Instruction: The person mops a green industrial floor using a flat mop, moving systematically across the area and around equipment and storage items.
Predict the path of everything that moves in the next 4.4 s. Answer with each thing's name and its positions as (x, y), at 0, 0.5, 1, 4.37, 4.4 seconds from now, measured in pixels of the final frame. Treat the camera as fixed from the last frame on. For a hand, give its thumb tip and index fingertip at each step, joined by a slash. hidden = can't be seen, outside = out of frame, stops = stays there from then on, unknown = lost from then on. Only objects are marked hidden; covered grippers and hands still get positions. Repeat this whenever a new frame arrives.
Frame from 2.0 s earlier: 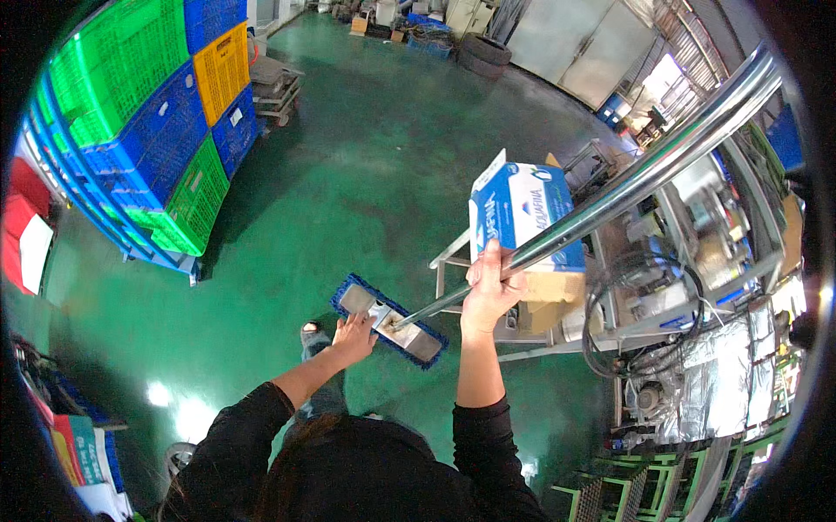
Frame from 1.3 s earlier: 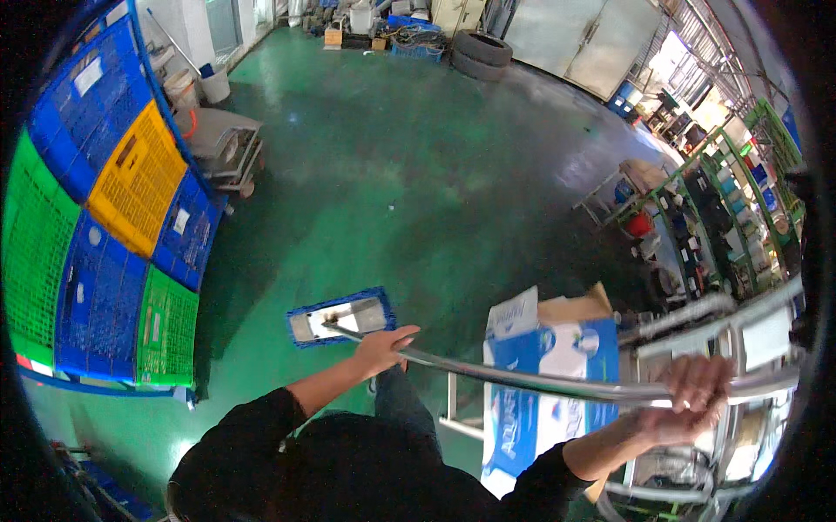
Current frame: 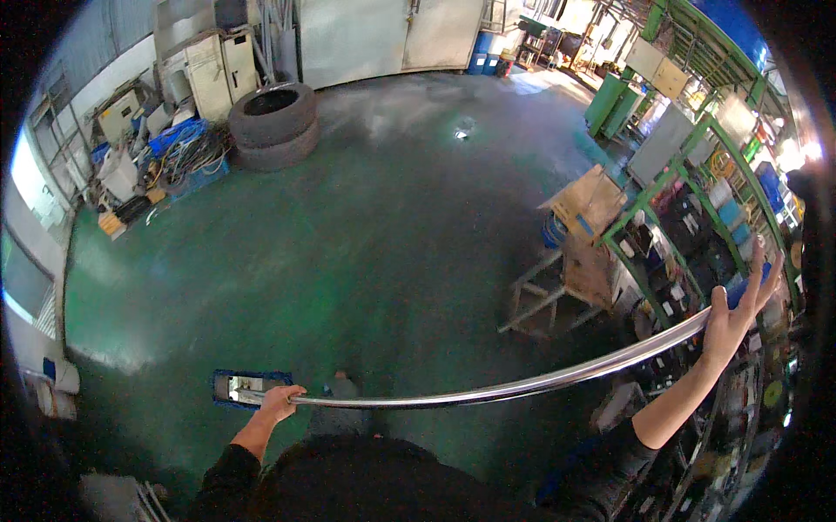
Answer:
blue flat mop with metal handle: (389, 403) (428, 144) (459, 82) (574, 67) (577, 55)
left hand: (294, 403)/(304, 392) (351, 209)/(358, 205) (399, 128)/(402, 128) (568, 64)/(567, 64) (568, 64)/(568, 63)
right hand: (726, 287)/(760, 245) (620, 87)/(624, 84) (555, 45)/(556, 44) unknown

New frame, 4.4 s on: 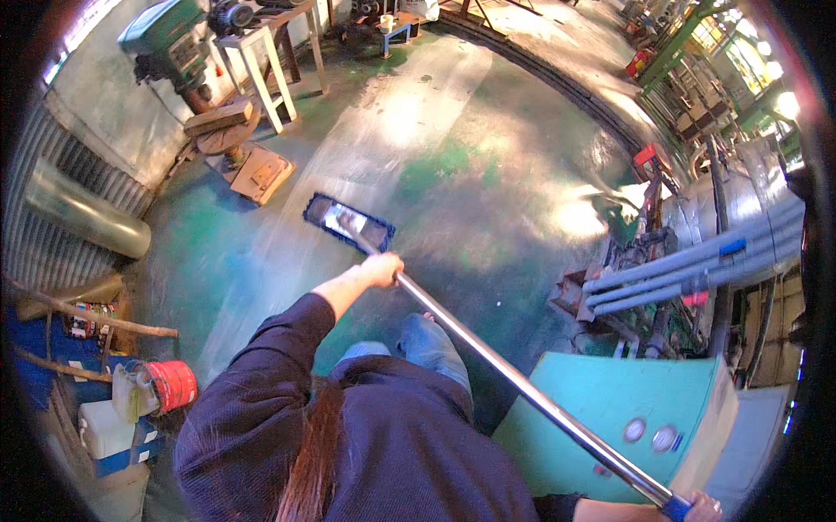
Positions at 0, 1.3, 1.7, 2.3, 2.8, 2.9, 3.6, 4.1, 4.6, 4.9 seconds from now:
blue flat mop with metal handle: (438, 311) (529, 12) outside outside outside (507, 0) (470, 24) (556, 13) (567, 19) (557, 25)
left hand: (394, 284)/(394, 276) (515, 37)/(513, 34) (520, 17)/(520, 16) (531, 12)/(527, 10) (509, 14)/(506, 13) (499, 17)/(497, 15) (457, 49)/(444, 43) (552, 25)/(550, 19) (564, 28)/(561, 26) (554, 31)/(550, 30)
right hand: (733, 477)/(722, 479) outside outside outside outside outside (496, 1)/(500, 5) outside (611, 3)/(612, 6) outside

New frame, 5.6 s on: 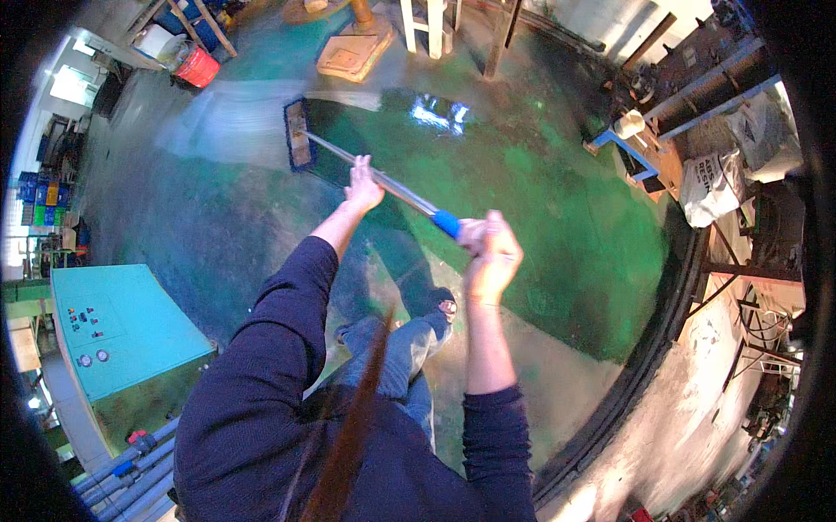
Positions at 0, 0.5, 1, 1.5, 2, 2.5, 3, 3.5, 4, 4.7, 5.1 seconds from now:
blue flat mop with metal handle: (393, 187) (434, 291) (320, 271) (205, 120) (209, 193) (276, 476) (253, 472) (154, 276) (156, 204) (298, 516) outside
left hand: (382, 185)/(367, 156) (454, 267)/(461, 247) (343, 268)/(346, 253) (219, 127)/(223, 121) (227, 202)/(236, 182) (307, 462)/(322, 467) (278, 462)/(286, 463) (167, 276)/(169, 270) (178, 200)/(183, 186) (332, 478)/(343, 481) (472, 505)/(489, 507)
right hand: (498, 222)/(479, 246) (459, 516)/(428, 510) outside (207, 122)/(200, 130) (203, 259)/(200, 260) outside outside (120, 384)/(126, 379) (137, 230)/(137, 242) outside outside

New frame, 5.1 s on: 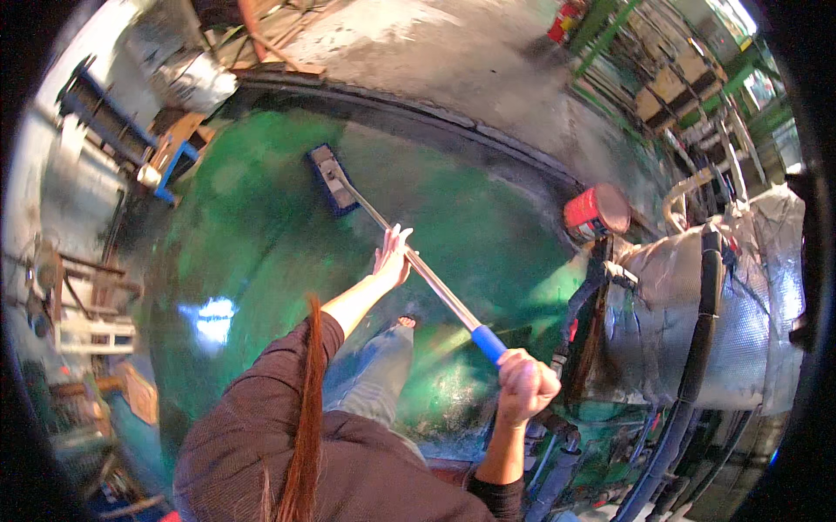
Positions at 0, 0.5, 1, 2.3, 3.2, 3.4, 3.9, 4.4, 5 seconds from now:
blue flat mop with metal handle: (421, 266) (593, 305) (621, 346) (538, 440) outside outside (345, 455) outside outside
left hand: (416, 258)/(411, 234) (574, 311)/(574, 299) (596, 353)/(601, 340) (511, 415)/(542, 408) outside (408, 504)/(418, 503) (342, 399)/(336, 392) (384, 518)/(393, 517) outside
right hand: (528, 367)/(519, 392) (656, 423)/(636, 439) (732, 461)/(730, 449) outside unknown

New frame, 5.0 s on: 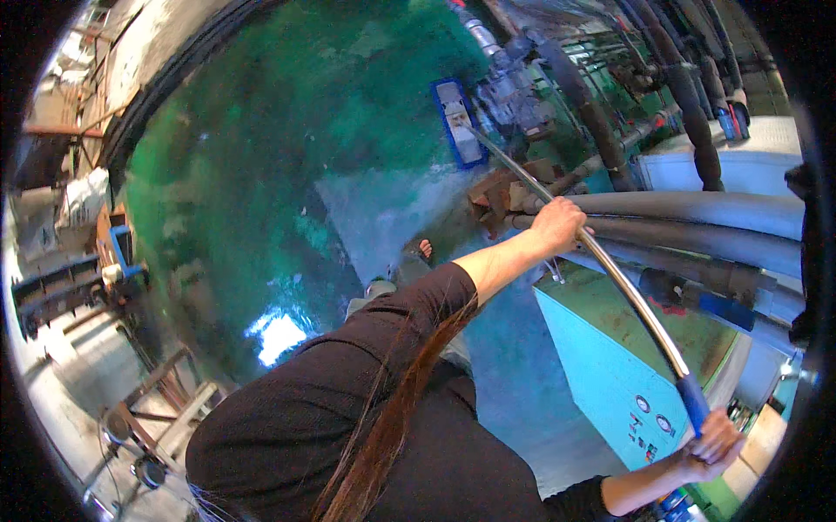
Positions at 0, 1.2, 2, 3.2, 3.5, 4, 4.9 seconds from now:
blue flat mop with metal handle: (596, 249) (558, 414) (464, 479) (611, 460) (566, 495) (449, 520) (597, 482)
left hand: (585, 238)/(571, 232) (537, 377)/(537, 371) (454, 452)/(450, 451) (606, 436)/(604, 433) (559, 480)/(556, 480) (432, 501)/(422, 504) (592, 451)/(595, 447)
right hand: (732, 445)/(729, 440) (665, 486)/(653, 494) (584, 504)/(579, 504) (655, 513)/(660, 505) outside outside (614, 516)/(610, 515)

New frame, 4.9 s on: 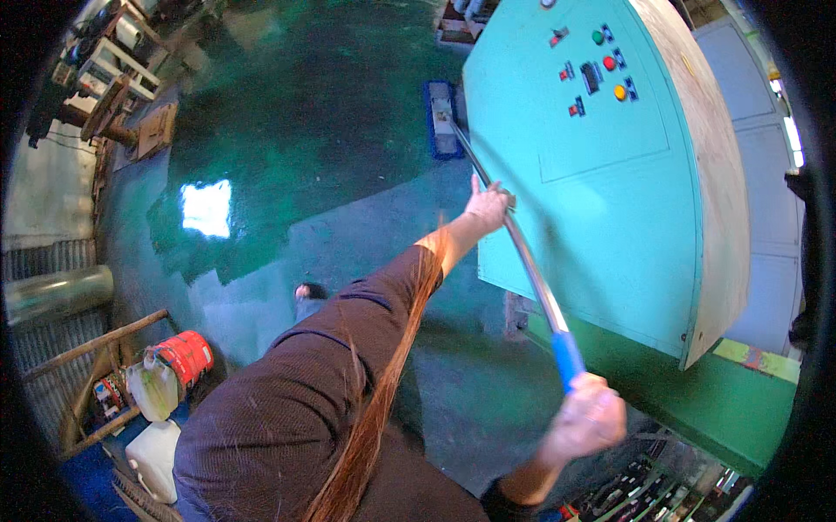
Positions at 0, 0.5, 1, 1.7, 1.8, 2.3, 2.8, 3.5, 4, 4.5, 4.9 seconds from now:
blue flat mop with metal handle: (516, 236) (511, 356) (289, 426) (345, 420) (402, 432) (482, 399) (511, 501) (472, 502) (268, 466) (438, 518) outside
left hand: (501, 217)/(509, 207) (504, 324)/(503, 316) (301, 392)/(298, 390) (347, 377)/(348, 361) (401, 392)/(409, 375) (469, 357)/(483, 343) (508, 480)/(505, 470) (463, 485)/(455, 481) (273, 426)/(267, 429) (437, 498)/(433, 495) (532, 498)/(528, 494)
right hand: (600, 397)/(578, 412) outside outside (487, 514)/(479, 520) outside (511, 503)/(497, 508) outside outside outside outside outside

